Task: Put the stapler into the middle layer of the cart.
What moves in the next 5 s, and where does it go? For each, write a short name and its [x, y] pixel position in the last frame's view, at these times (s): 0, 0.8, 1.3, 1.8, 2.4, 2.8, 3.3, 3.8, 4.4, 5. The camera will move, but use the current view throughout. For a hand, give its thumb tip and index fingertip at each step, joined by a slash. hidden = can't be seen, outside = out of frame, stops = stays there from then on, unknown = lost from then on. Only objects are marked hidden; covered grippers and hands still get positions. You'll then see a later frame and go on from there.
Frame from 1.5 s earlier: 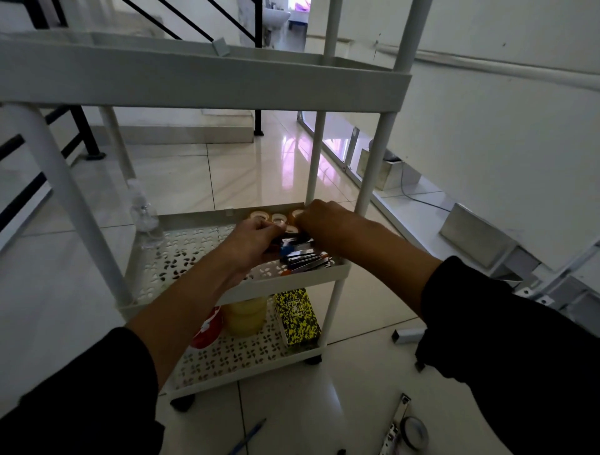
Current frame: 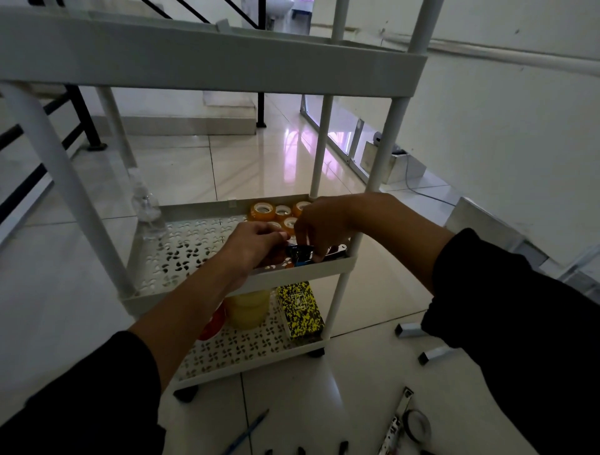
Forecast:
blue and silver stapler: [300, 252] [297, 243] [301, 240] [306, 247] [312, 252] [306, 252] [310, 254] [313, 253] stops
left hand: [284, 234]/[288, 234] [276, 222]/[286, 231] [279, 223]/[286, 233] [275, 220]/[285, 232] [281, 228]/[290, 236] [282, 222]/[291, 234] [281, 207]/[290, 233] [282, 209]/[290, 233] [286, 225]/[288, 231] [324, 401]/[331, 393]
right hand: [311, 257]/[296, 241] [301, 241]/[281, 224] [310, 243]/[286, 220] [289, 232]/[300, 223] [317, 249]/[313, 229] [311, 254]/[302, 238] [320, 257]/[313, 240] [318, 241]/[311, 237] [305, 225]/[304, 217] [372, 401]/[366, 398]

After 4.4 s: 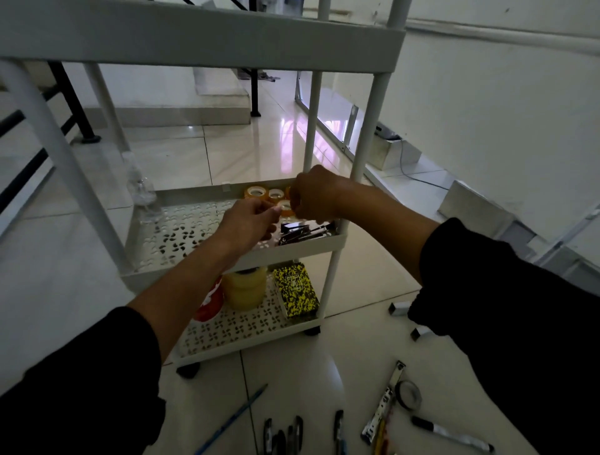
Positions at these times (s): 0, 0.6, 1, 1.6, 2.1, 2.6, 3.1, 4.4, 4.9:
purple and silver stapler: [383, 402] [383, 402] [383, 402] [386, 396] [386, 391] [331, 390] [304, 339] [287, 190] [283, 218]
left hand: [277, 206]/[280, 213] [314, 365]/[321, 359] [352, 449]/[349, 443] [376, 427]/[366, 415] [376, 423]/[374, 424] [326, 364]/[343, 383] [299, 300]/[320, 330] [247, 235]/[247, 243] [247, 235]/[247, 243]
right hand: [296, 205]/[295, 199] [360, 364]/[354, 363] [417, 440]/[413, 447] [398, 377]/[405, 369] [393, 374]/[402, 360] [357, 402]/[346, 385] [315, 351]/[312, 314] [275, 201]/[281, 167] [289, 219]/[287, 202]

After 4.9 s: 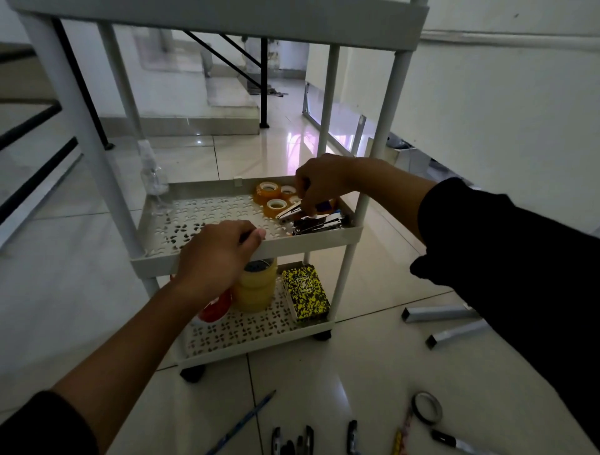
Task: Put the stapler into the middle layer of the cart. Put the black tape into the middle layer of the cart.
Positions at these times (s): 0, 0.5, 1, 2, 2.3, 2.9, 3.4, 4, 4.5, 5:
purple and silver stapler: [296, 210] [294, 212] [320, 213] [318, 214] [319, 214] [316, 216] [317, 214] [323, 224] [332, 237] hidden
left hand: [261, 223]/[260, 232] [263, 226]/[263, 237] [268, 229]/[264, 238] [268, 230]/[264, 237] [267, 229]/[263, 236] [269, 230]/[267, 235] [289, 231]/[297, 218] [287, 226]/[292, 217] [303, 382]/[310, 373] outside/[287, 449]
right hand: [302, 210]/[300, 194] [306, 212]/[295, 194] [319, 206]/[311, 190] [308, 207]/[307, 192] [308, 212]/[305, 196] [308, 209]/[303, 195] [309, 207]/[303, 194] [295, 204]/[296, 185] [367, 381]/[366, 380] outside

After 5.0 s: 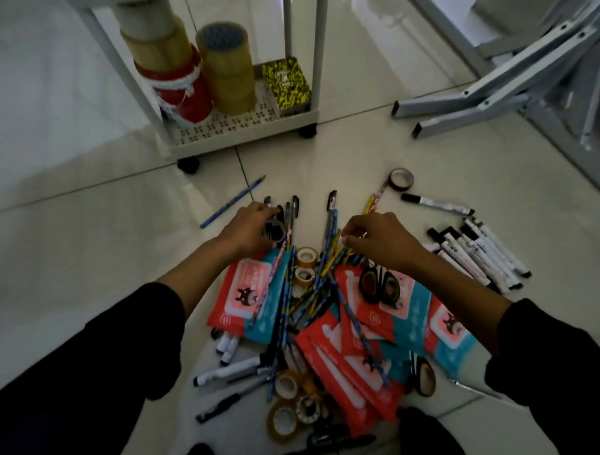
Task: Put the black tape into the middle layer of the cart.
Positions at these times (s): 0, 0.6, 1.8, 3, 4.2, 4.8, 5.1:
black tape roll: [274, 230] [298, 202] [312, 192] [256, 229] outside outside outside
black tape roll: [400, 179] [400, 179] [316, 188] [260, 221] outside outside outside
small amber tape roll: [307, 256] [307, 256] [307, 256] [308, 258] outside outside outside
left hand: [274, 244]/[276, 207] [311, 208]/[297, 187] [303, 178]/[306, 178] [249, 216]/[253, 216] outside outside outside
right hand: [346, 235]/[345, 237] [348, 206]/[348, 203] [313, 197]/[313, 169] [299, 270]/[300, 246] outside outside outside

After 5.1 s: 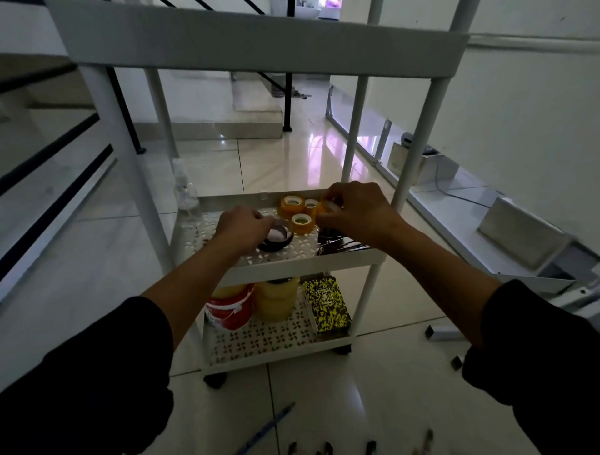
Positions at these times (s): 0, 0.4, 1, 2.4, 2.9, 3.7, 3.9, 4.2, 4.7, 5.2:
black tape roll: [275, 240] [280, 238] [277, 234] [291, 204] [290, 203] [274, 217] [273, 216] [274, 222] stops
black tape roll: [276, 234] [283, 232] [277, 227] [291, 197] [290, 196] [274, 210] [273, 209] [274, 216] stops
small amber tape roll: [327, 210] [328, 210] [328, 206] [333, 187] [321, 193] [313, 208] [312, 209] [315, 208] [314, 206] hidden
left hand: [272, 215]/[266, 223] [295, 254]/[284, 222] [291, 241]/[277, 218] [303, 212]/[284, 192] [300, 210]/[280, 189] [286, 224]/[263, 204] [286, 223]/[260, 203] [287, 230]/[264, 210] [285, 230]/[265, 209] [283, 229]/[265, 205]
right hand: [312, 215]/[321, 198] [315, 213]/[323, 198] [314, 208]/[326, 195] [328, 182]/[336, 179] [311, 192]/[322, 189] [311, 215]/[312, 201] [312, 215]/[313, 201] [314, 211]/[314, 199] [305, 204]/[311, 188] [291, 219]/[291, 202]

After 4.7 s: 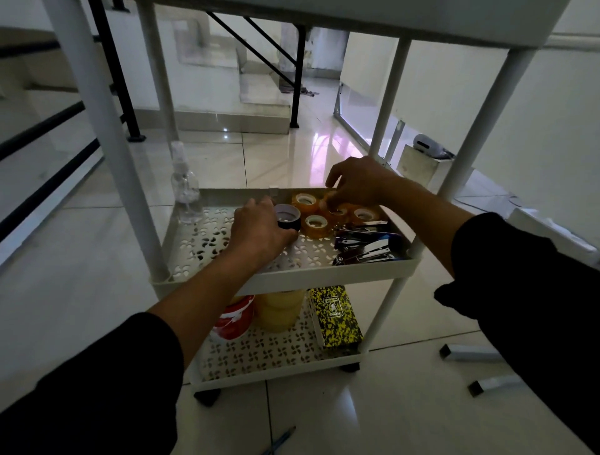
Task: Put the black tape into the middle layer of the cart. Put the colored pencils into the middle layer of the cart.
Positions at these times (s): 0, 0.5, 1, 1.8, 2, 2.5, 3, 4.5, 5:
left hand: [296, 232]/[274, 206] [294, 230]/[274, 202] [296, 227]/[270, 196] [298, 227]/[274, 207] [298, 226]/[273, 207] [297, 227]/[274, 208] [297, 228]/[271, 211] outside outside
right hand: [321, 203]/[327, 186] [304, 219]/[304, 200] [307, 219]/[308, 203] [309, 228]/[322, 210] [307, 228]/[321, 205] [308, 227]/[317, 205] [297, 220]/[316, 198] outside outside

